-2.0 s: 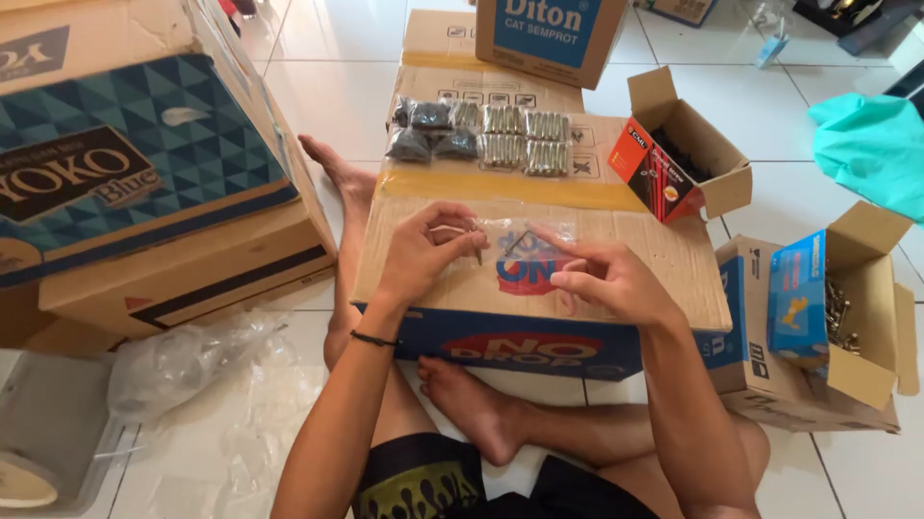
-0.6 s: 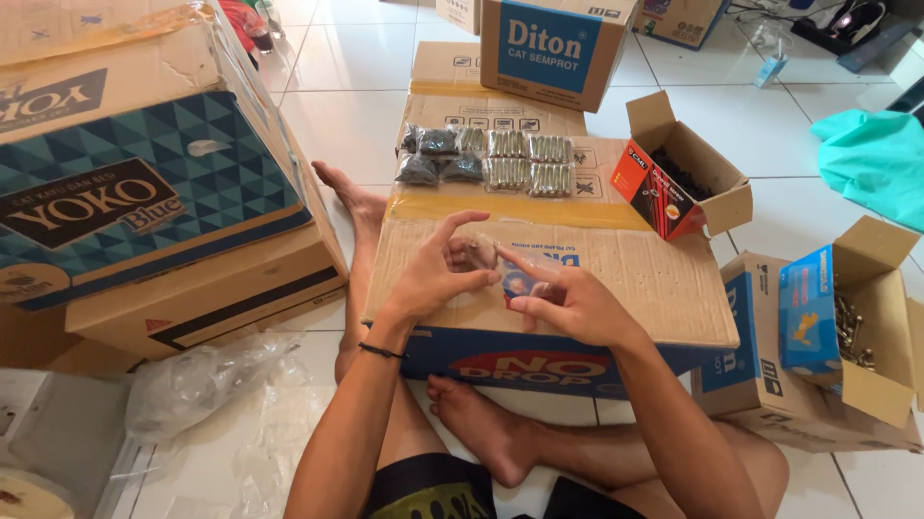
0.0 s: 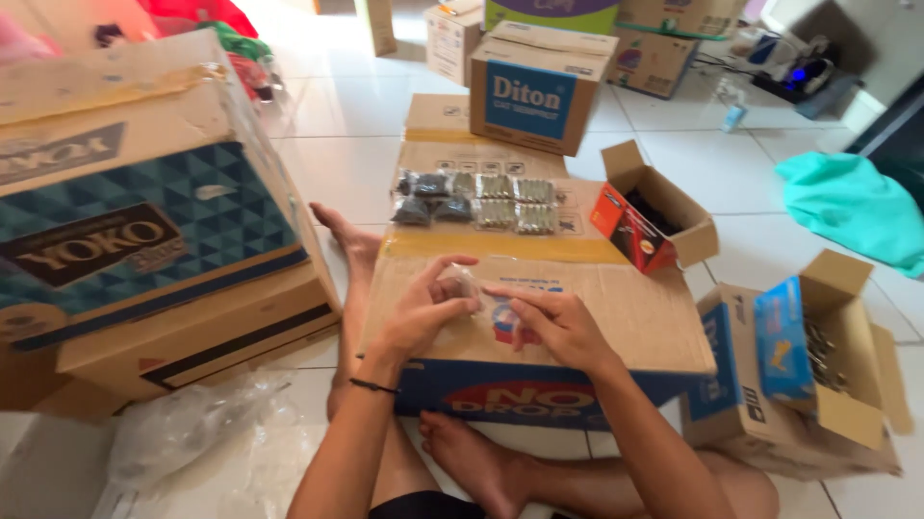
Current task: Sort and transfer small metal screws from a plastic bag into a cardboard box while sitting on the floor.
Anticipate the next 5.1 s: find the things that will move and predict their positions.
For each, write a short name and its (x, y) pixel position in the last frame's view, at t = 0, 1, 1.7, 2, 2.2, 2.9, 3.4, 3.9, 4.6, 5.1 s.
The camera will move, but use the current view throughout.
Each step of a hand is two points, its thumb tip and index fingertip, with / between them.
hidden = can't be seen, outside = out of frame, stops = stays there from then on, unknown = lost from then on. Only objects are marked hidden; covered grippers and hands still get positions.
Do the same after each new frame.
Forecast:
small clear plastic bag of screws: (476, 293) (498, 301) (501, 293) (495, 300) (498, 300) (502, 301) (511, 305) (507, 305) (513, 300) (518, 304)
left hand: (478, 306)/(473, 257) (496, 299)/(496, 288) (488, 303)/(485, 286) (477, 306)/(480, 298) (478, 307)/(476, 293) (477, 292)/(474, 285) (484, 301)/(478, 284) (481, 303)/(479, 289) (479, 299)/(477, 289) (480, 294)/(485, 282)
right hand: (512, 305)/(487, 289) (535, 310)/(510, 290) (529, 304)/(509, 283) (528, 306)/(505, 285) (531, 305)/(508, 285) (546, 305)/(523, 286) (541, 303)/(518, 287) (538, 301)/(516, 303) (607, 312)/(592, 292) (825, 347)/(829, 338)

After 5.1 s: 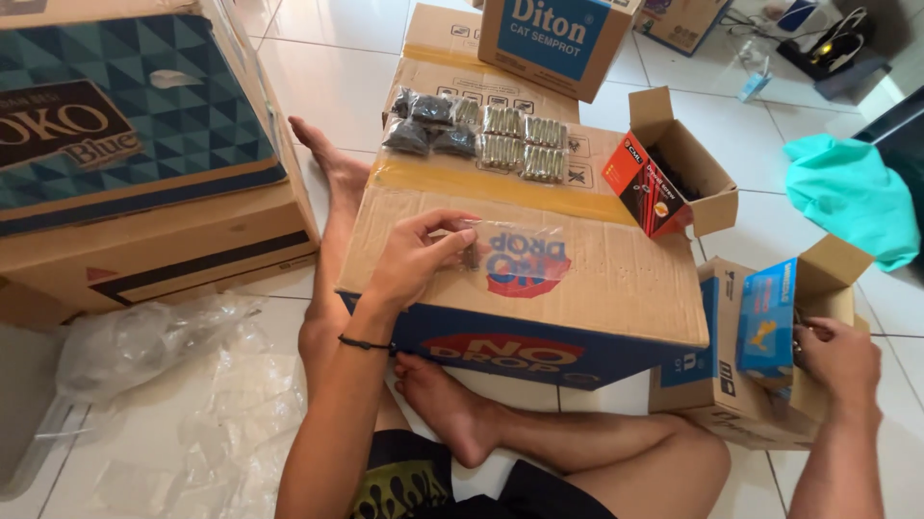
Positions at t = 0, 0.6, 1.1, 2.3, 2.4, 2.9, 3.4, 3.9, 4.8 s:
long metal screw: hidden hidden hidden (747, 290) (666, 267) (616, 261) (579, 237) (524, 243) (484, 251)
right hand: (798, 329)/(803, 321) (779, 354)/(781, 335) (774, 351)/(777, 336) (746, 291)/(762, 285) (685, 279)/(690, 273) (615, 269)/(605, 250) (591, 233)/(610, 220) (567, 235)/(548, 228) (512, 262)/(499, 232)

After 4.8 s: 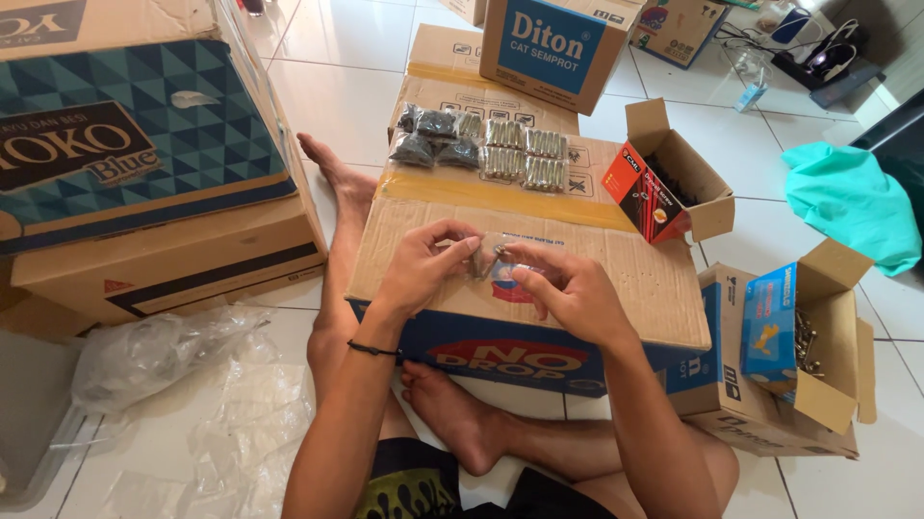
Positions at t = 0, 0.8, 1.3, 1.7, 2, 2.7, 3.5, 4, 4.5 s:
left hand: (481, 240)/(481, 233) (480, 244)/(480, 228) (475, 259)/(479, 240) (488, 265)/(493, 245) (488, 264)/(483, 245) (497, 270)/(488, 247) (483, 241)/(482, 246) (464, 233)/(481, 241) (481, 255)/(481, 237)
right hand: (520, 273)/(506, 244) (504, 278)/(487, 248) (513, 273)/(489, 261) (550, 253)/(520, 243) (552, 257)/(524, 242) (550, 262)/(526, 249) (547, 265)/(520, 253) (798, 287)/(785, 279) (785, 340)/(786, 329)

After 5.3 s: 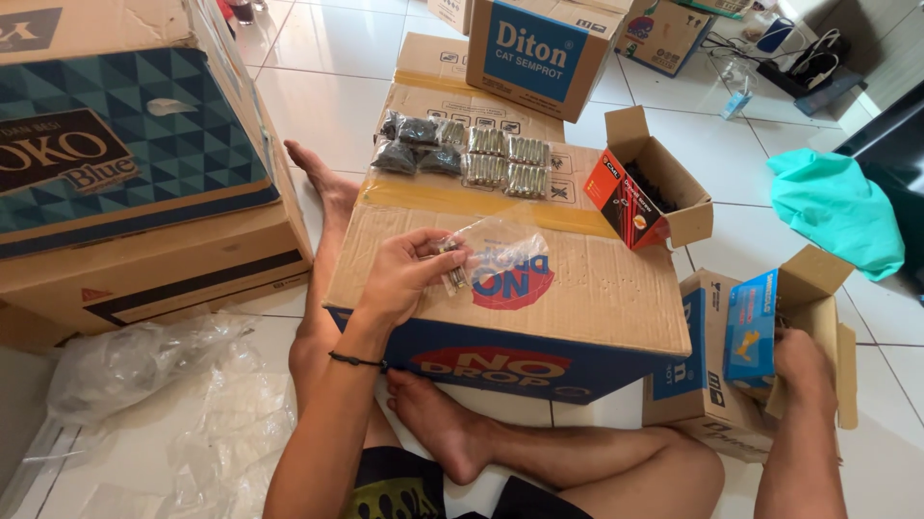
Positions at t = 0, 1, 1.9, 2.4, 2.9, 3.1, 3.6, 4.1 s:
long metal screw: hidden hidden hidden hidden hidden (798, 324) (580, 284) (574, 285)
right hand: (761, 356)/(762, 344) (781, 331)/(787, 329) (783, 332)/(789, 331) (783, 333)/(787, 331) (786, 331)/(792, 330) (816, 320)/(828, 322) (585, 281)/(599, 272) (580, 274)/(584, 272)

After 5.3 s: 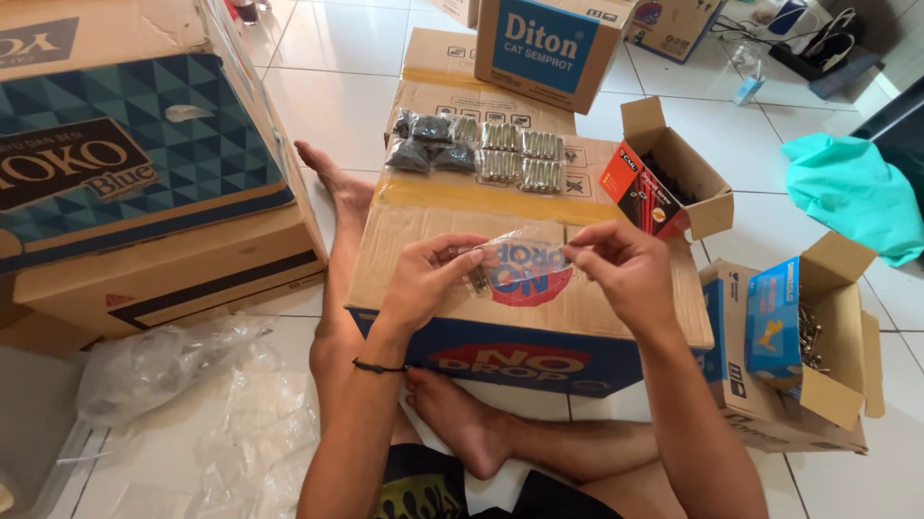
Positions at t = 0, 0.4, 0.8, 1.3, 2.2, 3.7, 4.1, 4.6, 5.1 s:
small clear plastic bag of screws: (514, 261) (512, 261) (504, 268) (496, 272) (518, 268) stops
long metal screw: (556, 255) (539, 262) (504, 269) hidden hidden hidden hidden hidden hidden
right hand: (564, 252)/(571, 237) (572, 263)/(551, 249) (532, 261)/(516, 263) (515, 291)/(495, 270) (822, 344)/(805, 330) (783, 331)/(785, 325) (816, 313)/(813, 314) (803, 324)/(803, 332) (791, 336)/(794, 338)

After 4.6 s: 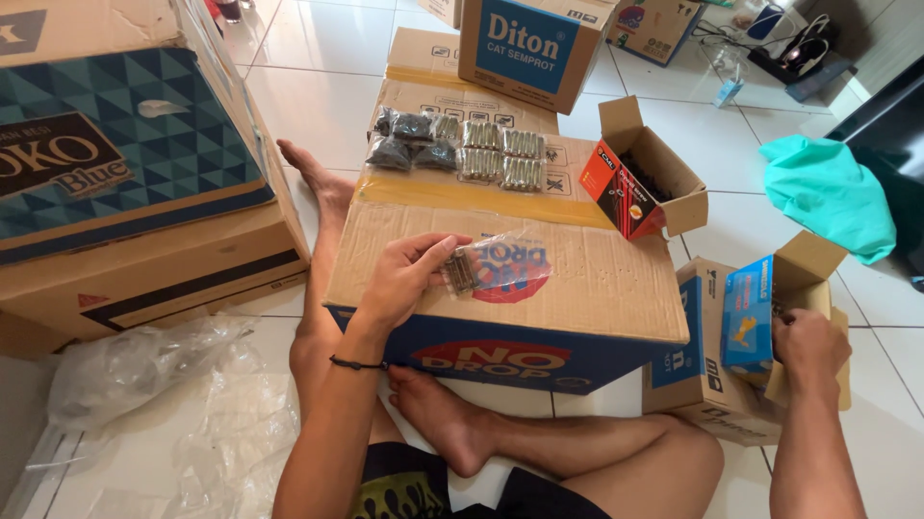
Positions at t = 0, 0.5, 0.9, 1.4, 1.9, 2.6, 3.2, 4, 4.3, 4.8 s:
long metal screw: hidden hidden hidden hidden (680, 277) (581, 263) (560, 248) (497, 270) (491, 270) (485, 271)
right hand: (778, 320)/(778, 328) (766, 331)/(769, 334) (770, 329)/(766, 336) (799, 311)/(798, 311) (693, 273)/(698, 258) (570, 264)/(567, 250) (569, 235)/(579, 225) (534, 252)/(526, 257) (537, 257)/(517, 257) (536, 280)/(520, 270)

